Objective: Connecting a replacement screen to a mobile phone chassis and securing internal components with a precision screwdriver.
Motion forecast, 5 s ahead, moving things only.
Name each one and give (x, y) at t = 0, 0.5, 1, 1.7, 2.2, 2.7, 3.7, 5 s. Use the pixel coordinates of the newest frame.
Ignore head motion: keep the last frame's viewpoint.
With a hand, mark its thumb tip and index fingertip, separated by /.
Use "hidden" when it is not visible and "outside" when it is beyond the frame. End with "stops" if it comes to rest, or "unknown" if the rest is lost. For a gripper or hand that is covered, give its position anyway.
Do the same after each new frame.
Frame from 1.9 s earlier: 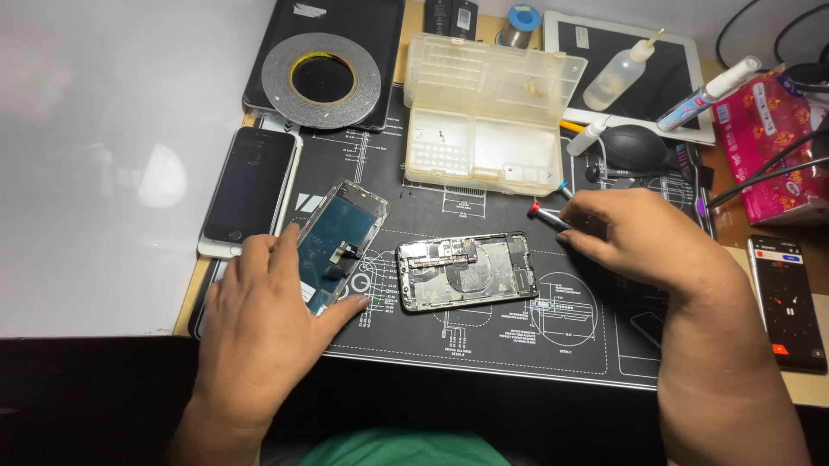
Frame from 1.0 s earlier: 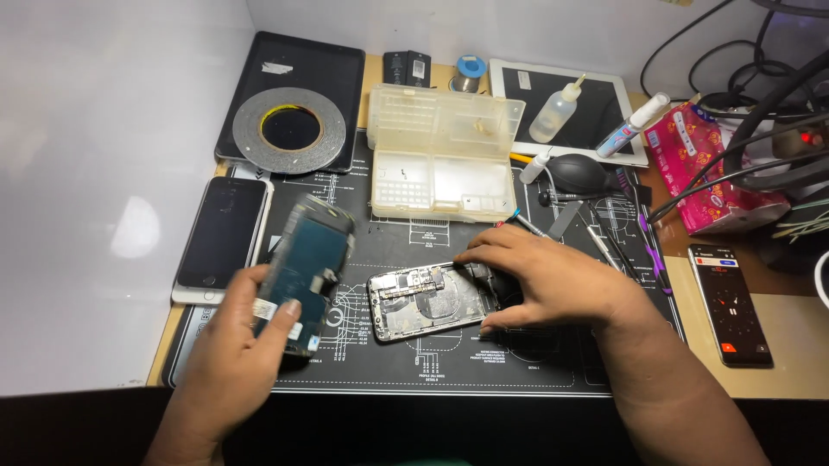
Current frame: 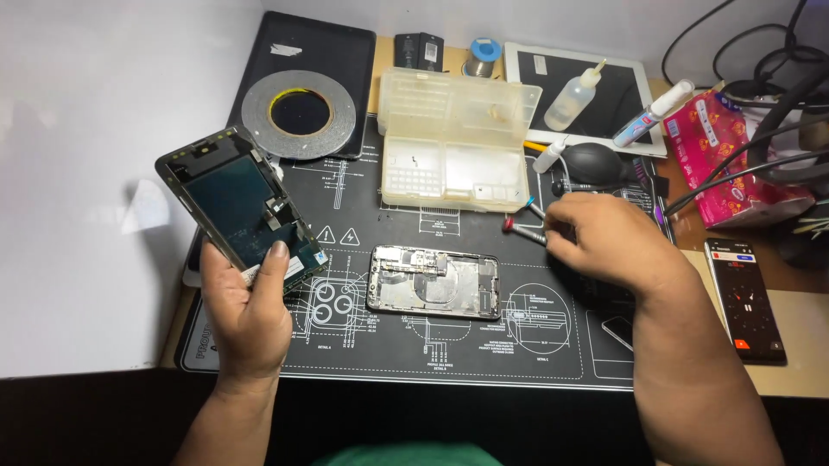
replacement phone screen with teal back: (241, 210) (242, 212) (286, 220) (316, 232) (320, 234) (320, 234) (325, 241) (325, 241)
red-capped precision screwdriver: (538, 238) (544, 268) (587, 188) (579, 166) (581, 166) (570, 173) stops
left hand: (277, 246)/(253, 209) (277, 250)/(258, 214) (300, 252)/(283, 227) (325, 263)/(272, 207) (332, 265)/(278, 212) (333, 264)/(279, 213) (482, 195)/(479, 172) (493, 201)/(501, 177)
right hand: (553, 239)/(559, 238) (559, 285)/(538, 261) (579, 198)/(578, 185) (566, 168)/(562, 161) (565, 170)/(561, 163) (554, 178)/(549, 173) (560, 173)/(560, 162) (562, 164)/(559, 172)

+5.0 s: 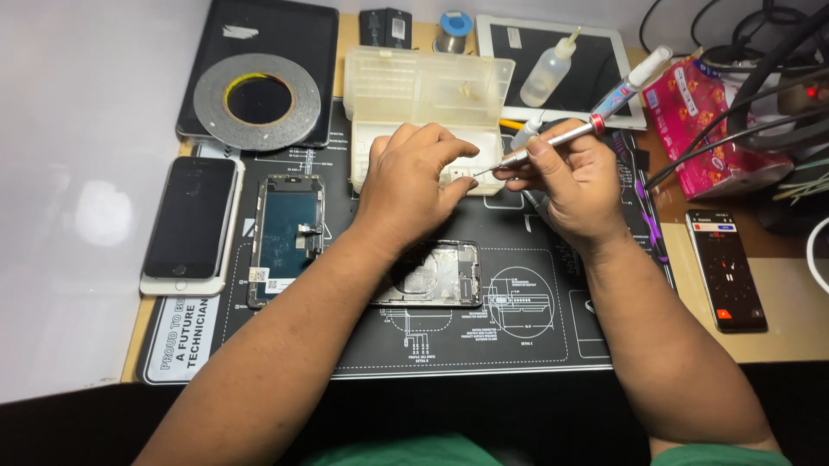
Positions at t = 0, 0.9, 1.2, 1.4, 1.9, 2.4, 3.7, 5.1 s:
left hand: (466, 183)/(472, 157) (465, 178)/(461, 178) (456, 177)/(453, 178) (457, 178)/(454, 179) (464, 178)/(460, 180) (469, 178)/(466, 178) (473, 177)/(471, 163) (449, 169)/(451, 155)
right hand: (533, 140)/(531, 148) (533, 139)/(534, 147) (527, 146)/(527, 151) (532, 145)/(530, 148) (536, 147)/(533, 145) (536, 148)/(533, 145) (539, 152)/(540, 145) (543, 156)/(543, 146)

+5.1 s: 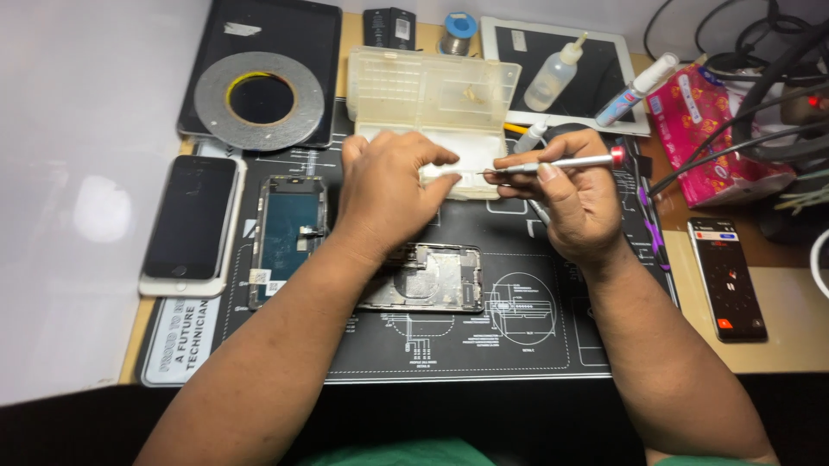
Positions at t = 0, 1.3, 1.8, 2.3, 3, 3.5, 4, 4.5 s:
red-capped precision screwdriver: (551, 164) (391, 249) (384, 251) (362, 251) (371, 252) (513, 216) (510, 239) (510, 239)
green-capped precision screwdriver: hidden (557, 254) (557, 254) (557, 254) (557, 254) (584, 243) (601, 236) (574, 276)
left hand: (452, 177)/(454, 162) (375, 335)/(354, 281) (368, 334)/(353, 279) (374, 336)/(355, 280) stops
right hand: (548, 166)/(548, 156) (381, 257)/(386, 249) (378, 269)/(377, 254) (346, 265)/(355, 255) (365, 268)/(368, 221) (522, 245)/(519, 219) (596, 221)/(598, 205) (574, 233)/(554, 221)

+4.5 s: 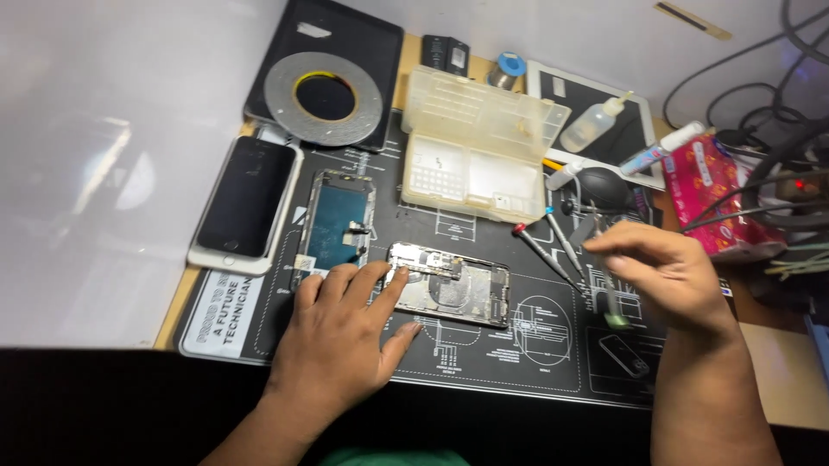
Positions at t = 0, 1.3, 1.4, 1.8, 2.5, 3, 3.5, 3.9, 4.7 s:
green-capped precision screwdriver: (609, 298) (432, 246) (432, 245) (421, 257) (422, 254) (418, 248) (417, 252) (415, 256) (412, 249)
left hand: (415, 329)/(403, 271) (415, 329)/(397, 283) (415, 330)/(397, 284) (413, 330)/(401, 279) (418, 331)/(406, 274) (429, 330)/(410, 267) (415, 305)/(409, 272) (441, 328)/(423, 282) (445, 313)/(427, 273)
right hand: (609, 260)/(591, 247) (423, 259)/(418, 248) (423, 260)/(418, 247) (411, 266)/(412, 265) (429, 251)/(442, 227) (432, 245)/(447, 214) (427, 252)/(435, 224) stops

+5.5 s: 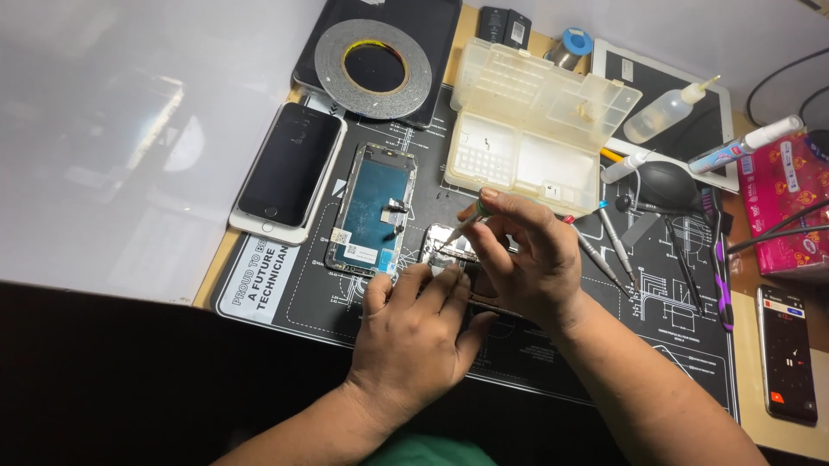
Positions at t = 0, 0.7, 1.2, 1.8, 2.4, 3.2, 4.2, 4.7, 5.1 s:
replacement phone screen with teal back: (373, 210) (373, 210) (373, 210) (378, 204) (387, 206) (444, 173) (503, 227) (509, 230) (508, 191)
open phone chassis: (475, 269) (475, 269) (475, 269) (475, 269) (482, 274) (461, 285) (490, 287) stops
green-capped precision screwdriver: (460, 230) (464, 221) (599, 212) (655, 244) stops
left hand: (492, 318)/(463, 278) (489, 319)/(466, 281) (488, 316)/(473, 270) (397, 257)/(335, 196) (383, 247)/(361, 199) (389, 184)/(392, 161) (448, 237)/(464, 203) (449, 233)/(469, 203) (445, 204)/(462, 169)
right hand: (474, 228)/(488, 198) (471, 224)/(492, 189) (596, 237)/(598, 168) (647, 247)/(661, 238) (508, 339)/(519, 251) (530, 324)/(517, 250) (515, 288)/(498, 246) (508, 292)/(483, 271) (531, 295)/(509, 280)

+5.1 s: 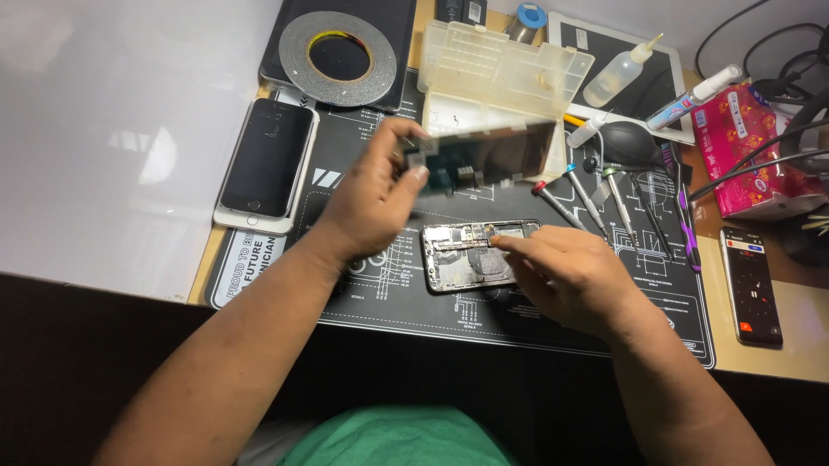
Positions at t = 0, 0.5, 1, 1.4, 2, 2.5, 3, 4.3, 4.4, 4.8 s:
replacement phone screen with teal back: (481, 158) (371, 54) (383, 62) (426, 99) (484, 196) (483, 199) (481, 202) stops
left hand: (423, 178)/(436, 143) (324, 110)/(302, 79) (333, 114)/(313, 79) (379, 135)/(369, 99) (429, 208)/(437, 179) (434, 210)/(445, 183) (426, 212)/(439, 186) stops
right hand: (514, 256)/(491, 244) (553, 240)/(544, 220) (560, 228)/(554, 204) (541, 216)/(525, 196) (483, 252)/(462, 229) (487, 259)/(464, 246) (484, 256)/(463, 247) (476, 260)/(460, 248) stops

